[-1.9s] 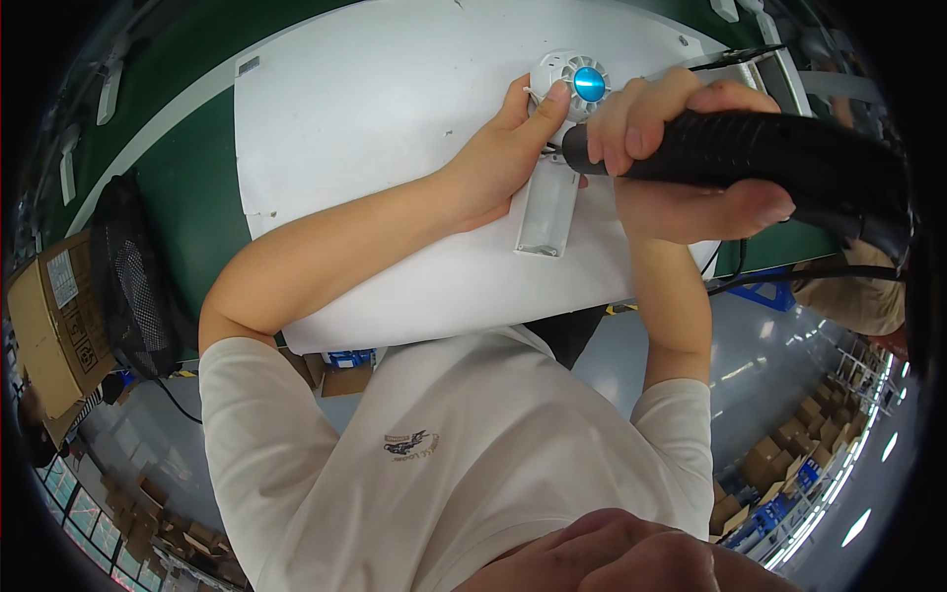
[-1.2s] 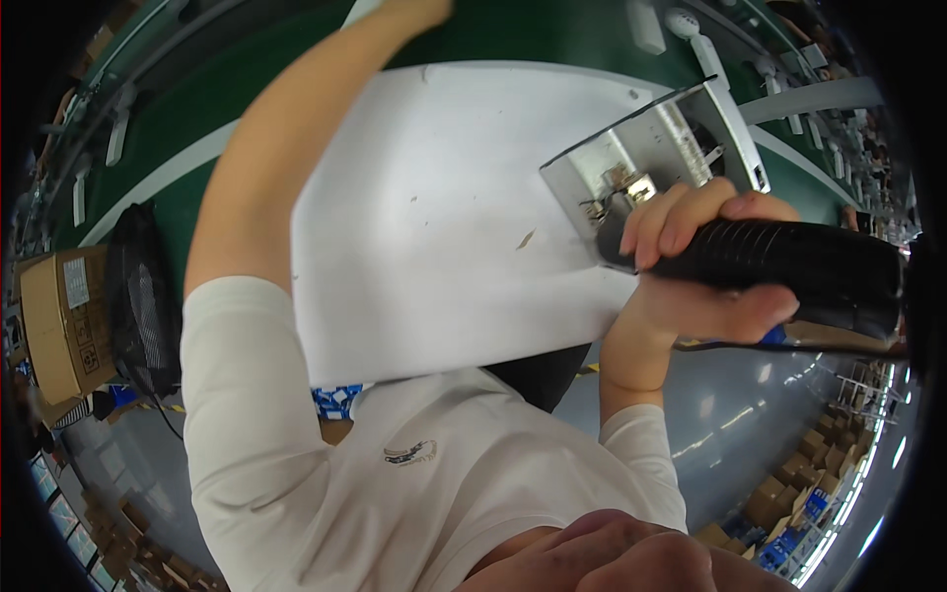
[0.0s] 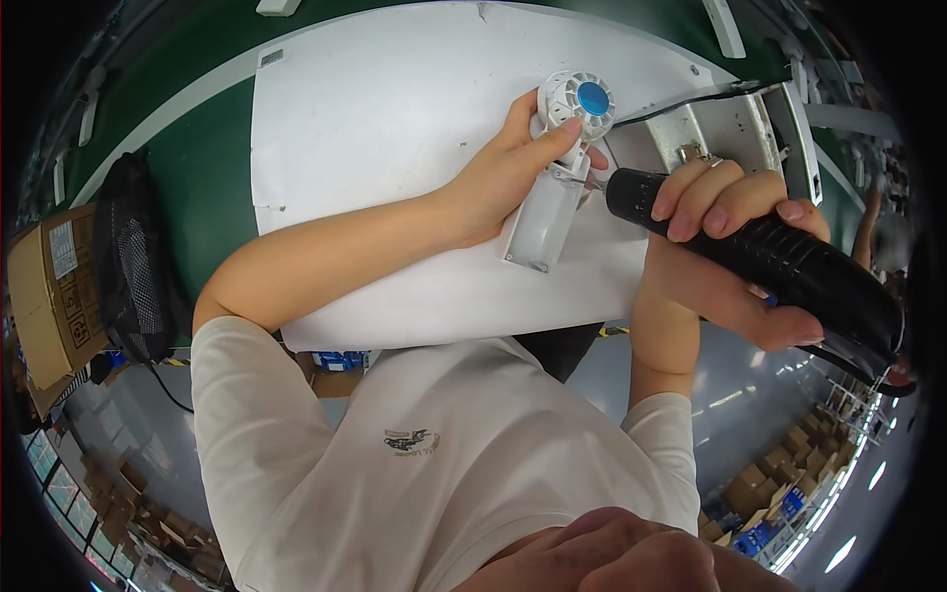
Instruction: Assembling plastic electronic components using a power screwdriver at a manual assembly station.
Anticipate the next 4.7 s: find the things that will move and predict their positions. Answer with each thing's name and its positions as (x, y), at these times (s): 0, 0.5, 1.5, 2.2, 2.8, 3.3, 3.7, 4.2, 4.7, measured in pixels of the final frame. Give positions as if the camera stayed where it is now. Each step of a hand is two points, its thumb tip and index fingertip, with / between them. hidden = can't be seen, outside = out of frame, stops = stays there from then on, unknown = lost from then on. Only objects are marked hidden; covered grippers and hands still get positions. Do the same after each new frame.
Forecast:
black electric screwdriver: (755, 259) (792, 314) (837, 326) (758, 184) (825, 251) (787, 207) (763, 168) (838, 264) (844, 272)
white handheld fan: (556, 172) (534, 7) (154, 26) stops
white handheld fan: hidden hidden (669, 116) (641, 135) (622, 148) (634, 149) (621, 154) (669, 7) outside
left hand: (572, 124)/(575, 111) (535, 3)/outside (564, 73)/(559, 58) unknown
right hand: (804, 378)/(801, 209) (801, 442)/(846, 302) (813, 381)/(819, 275) (801, 267)/(764, 145) (862, 346)/(856, 218) (842, 293)/(803, 166) (802, 245)/(743, 128) (855, 340)/(856, 223) (856, 329)/(840, 220)

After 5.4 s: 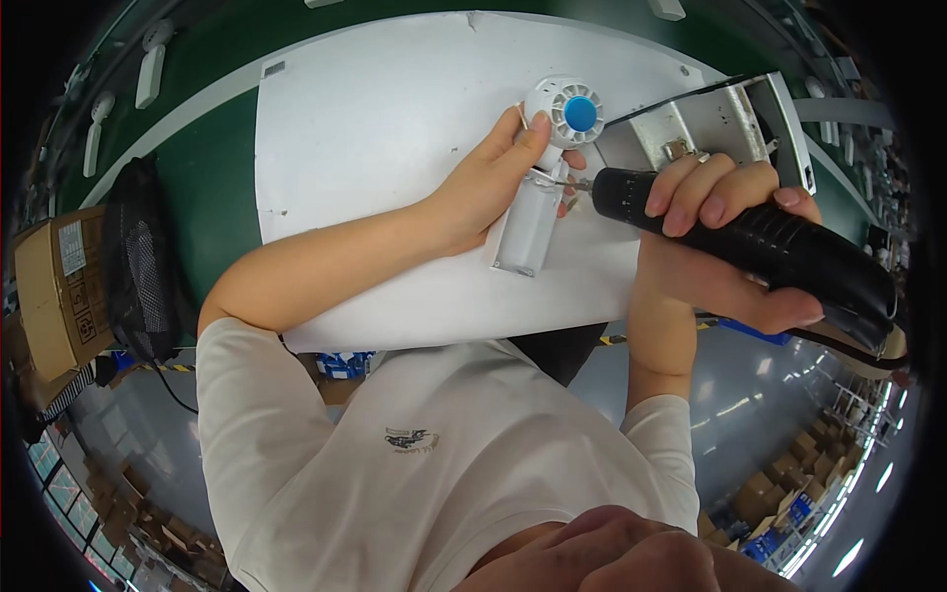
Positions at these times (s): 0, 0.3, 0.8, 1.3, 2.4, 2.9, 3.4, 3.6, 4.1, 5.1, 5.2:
black electric screwdriver: (752, 241) (725, 204) (712, 185) (769, 254) (780, 254) (770, 264) (720, 183) (725, 162) (864, 361) (806, 218) (802, 214)
white handheld fan: (546, 175) (533, 174) (539, 168) (553, 177) (548, 170) (551, 170) (538, 167) (547, 170) outside outside outside
left hand: (547, 117)/(565, 123) (551, 120)/(567, 128) (551, 119)/(563, 124) (554, 122)/(572, 128) (552, 112)/(580, 131) (552, 116)/(579, 135) (546, 114)/(567, 128) (546, 114)/(568, 128) outside (606, 214)/(597, 214) (597, 211)/(593, 213)
right hand: (816, 351)/(805, 191) (801, 294)/(759, 145) (776, 272)/(704, 128) (850, 356)/(812, 195) (846, 354)/(820, 196) (829, 381)/(811, 211) (770, 274)/(691, 122) (763, 241)/(667, 107) (793, 407)/(839, 269) (832, 222)/(794, 177) (831, 216)/(790, 171)

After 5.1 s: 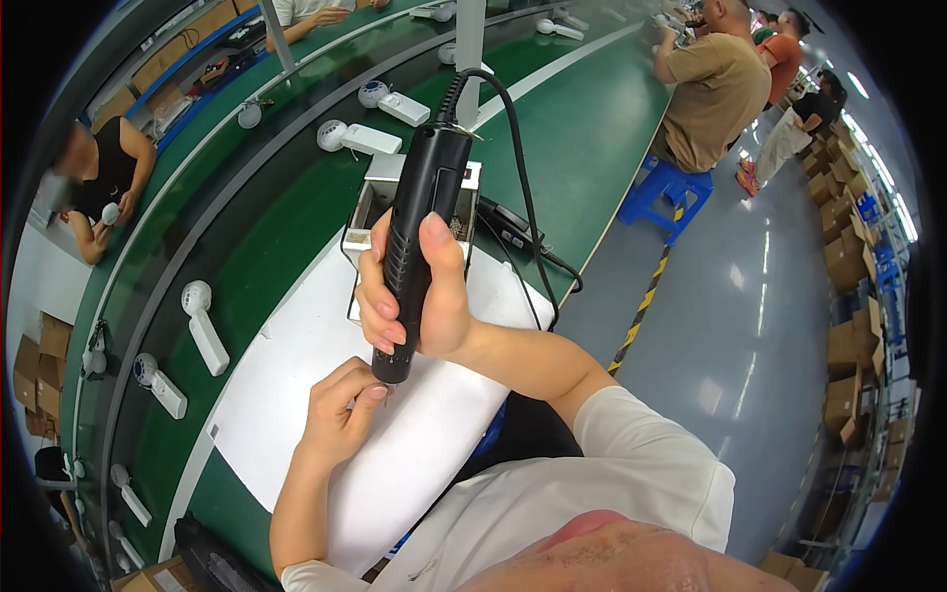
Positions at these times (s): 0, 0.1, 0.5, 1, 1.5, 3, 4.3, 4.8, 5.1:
black electric screwdriver: (419, 249) (413, 253) (412, 255) (409, 256) (438, 312) (346, 335) (403, 300) (343, 339) (334, 330)
white handheld fan: (358, 138) (358, 138) (358, 138) (358, 138) (306, 186) (283, 428) (293, 421) (295, 425) (304, 421)
left hand: (389, 389)/(386, 394) (384, 392)/(383, 396) (383, 388)/(377, 387) (346, 371)/(346, 374) (312, 149)/(307, 145) (315, 358)/(341, 337) (319, 356)/(352, 338) stops
right hand: (434, 210)/(379, 252) (428, 211)/(372, 255) (430, 211)/(370, 256) (439, 206)/(372, 253) (517, 286)/(409, 296) (402, 312)/(306, 321) (426, 311)/(361, 233) (401, 322)/(308, 322) (383, 310)/(302, 326)

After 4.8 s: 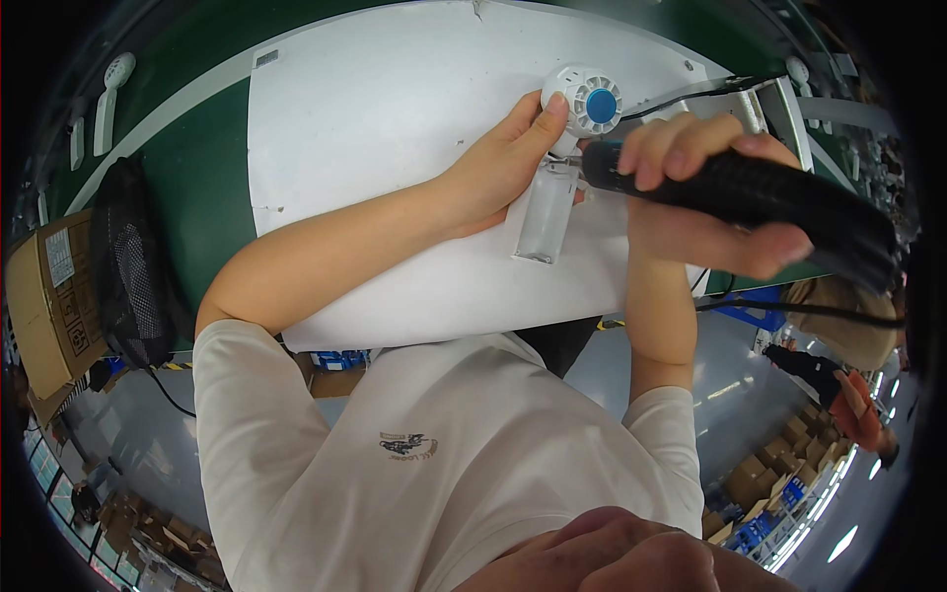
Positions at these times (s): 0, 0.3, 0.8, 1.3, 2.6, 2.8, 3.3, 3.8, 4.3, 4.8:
black electric screwdriver: (743, 189) (729, 159) (830, 296) (809, 319) (794, 256) (812, 268) (734, 182) (741, 180) (830, 293) (822, 275)
white handheld fan: (562, 163) (555, 165) outside outside stops
white handheld fan: hidden hidden hidden outside (579, 170) (578, 172) (562, 172) (564, 179) (361, 66) (153, 33)
left hand: (560, 97)/(582, 112) (557, 99)/(580, 116) outside outside (568, 108)/(587, 130) (569, 112)/(587, 131) (561, 109)/(583, 127) (552, 109)/(577, 133) outside (688, 11)/outside
right hand: (808, 280)/(757, 141) (790, 233)/(714, 110) (836, 388)/(849, 252) (844, 426)/(879, 304) (843, 354)/(829, 213) (838, 394)/(858, 254) (805, 261)/(755, 142) (779, 247)/(711, 124) (846, 360)/(838, 215) (836, 338)/(809, 212)

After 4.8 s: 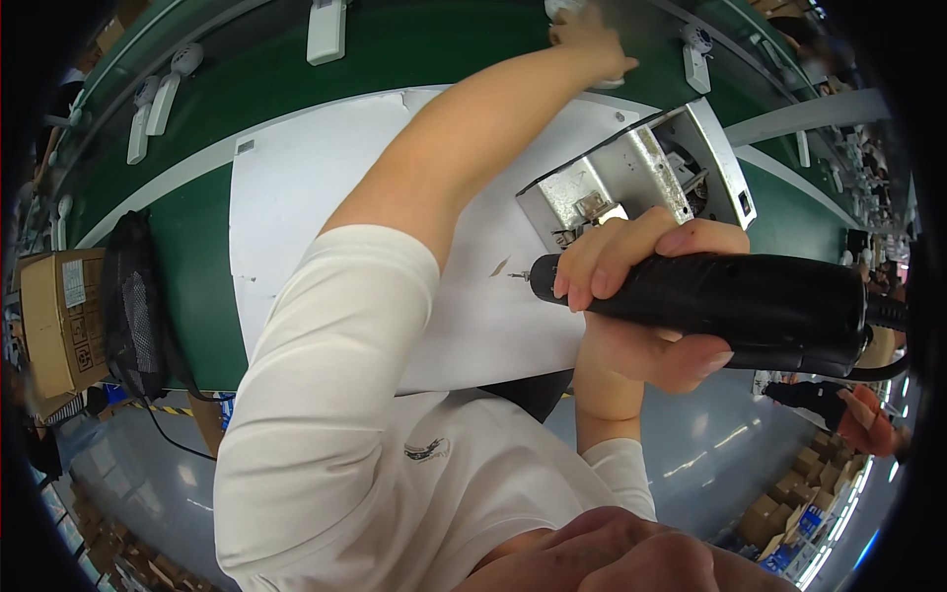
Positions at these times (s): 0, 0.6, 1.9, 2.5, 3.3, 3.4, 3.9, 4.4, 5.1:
black electric screwdriver: (707, 300) (653, 306) (711, 302) (602, 246) (726, 315) (727, 293) (678, 287) (701, 262) (737, 307)
white handheld fan: (580, 33) (437, 252) (433, 249) (420, 253) (415, 129) (362, 83) (264, 41) stops
left hand: (628, 53)/(609, 28) (467, 195)/(476, 181) (475, 199)/(485, 177) (472, 191)/(486, 171) (432, 76)/(409, 25) (401, 43)/(388, 0) (513, 277)/(515, 261) (502, 263)/(509, 264) (484, 201)/(484, 211)
right hand: (743, 368)/(679, 235) (741, 413)/(722, 268) (782, 444)/(758, 273) (712, 327)/(610, 193) (781, 400)/(760, 235) (767, 364)/(742, 211) (778, 343)/(710, 232) (760, 290)/(709, 214) (758, 340)/(718, 262)

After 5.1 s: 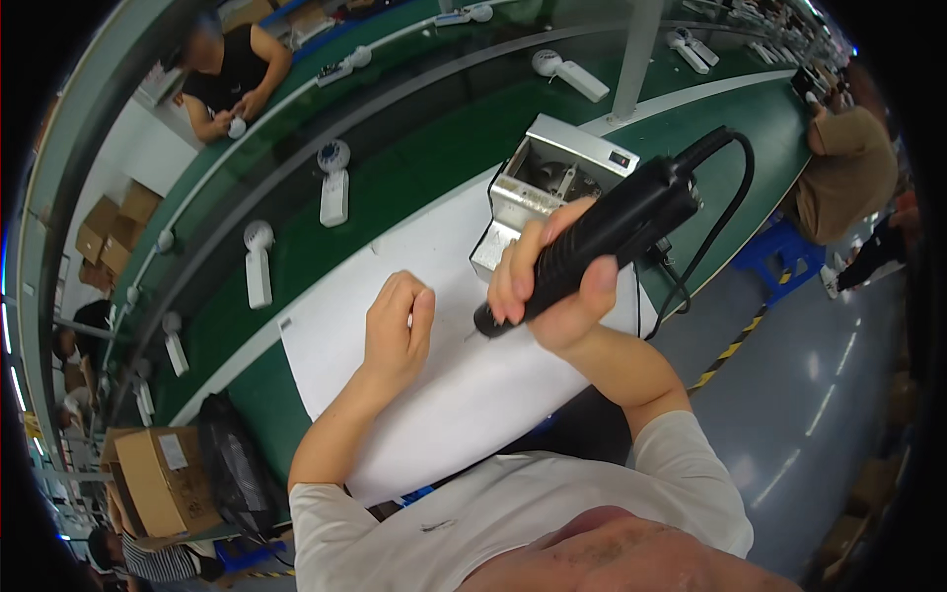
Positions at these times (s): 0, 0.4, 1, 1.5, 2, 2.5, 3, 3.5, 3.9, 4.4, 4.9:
black electric screwdriver: (589, 244) (593, 269) (577, 232) (572, 199) (649, 228) (654, 232) (631, 213) (586, 214) (580, 204) (587, 207) (576, 212)
white handheld fan: (570, 74) (570, 74) (559, 83) (472, 97) (482, 291) (504, 295) (530, 281) stops
left hand: (430, 297)/(432, 303) (568, 166)/(571, 163) (560, 96)/(558, 82) (478, 97)/(444, 87) (474, 252)/(498, 251) (484, 260)/(499, 256) (497, 243)/(523, 246) (501, 244)/(519, 246) stops
right hand: (623, 251)/(556, 230) (578, 313)/(535, 262) (537, 301)/(535, 247) (561, 264)/(564, 226) (607, 284)/(584, 232) (678, 276)/(617, 226) (706, 220)/(620, 170) (652, 211)/(566, 183) (641, 199)/(561, 179) (655, 205)/(565, 178) (632, 227)/(540, 195)

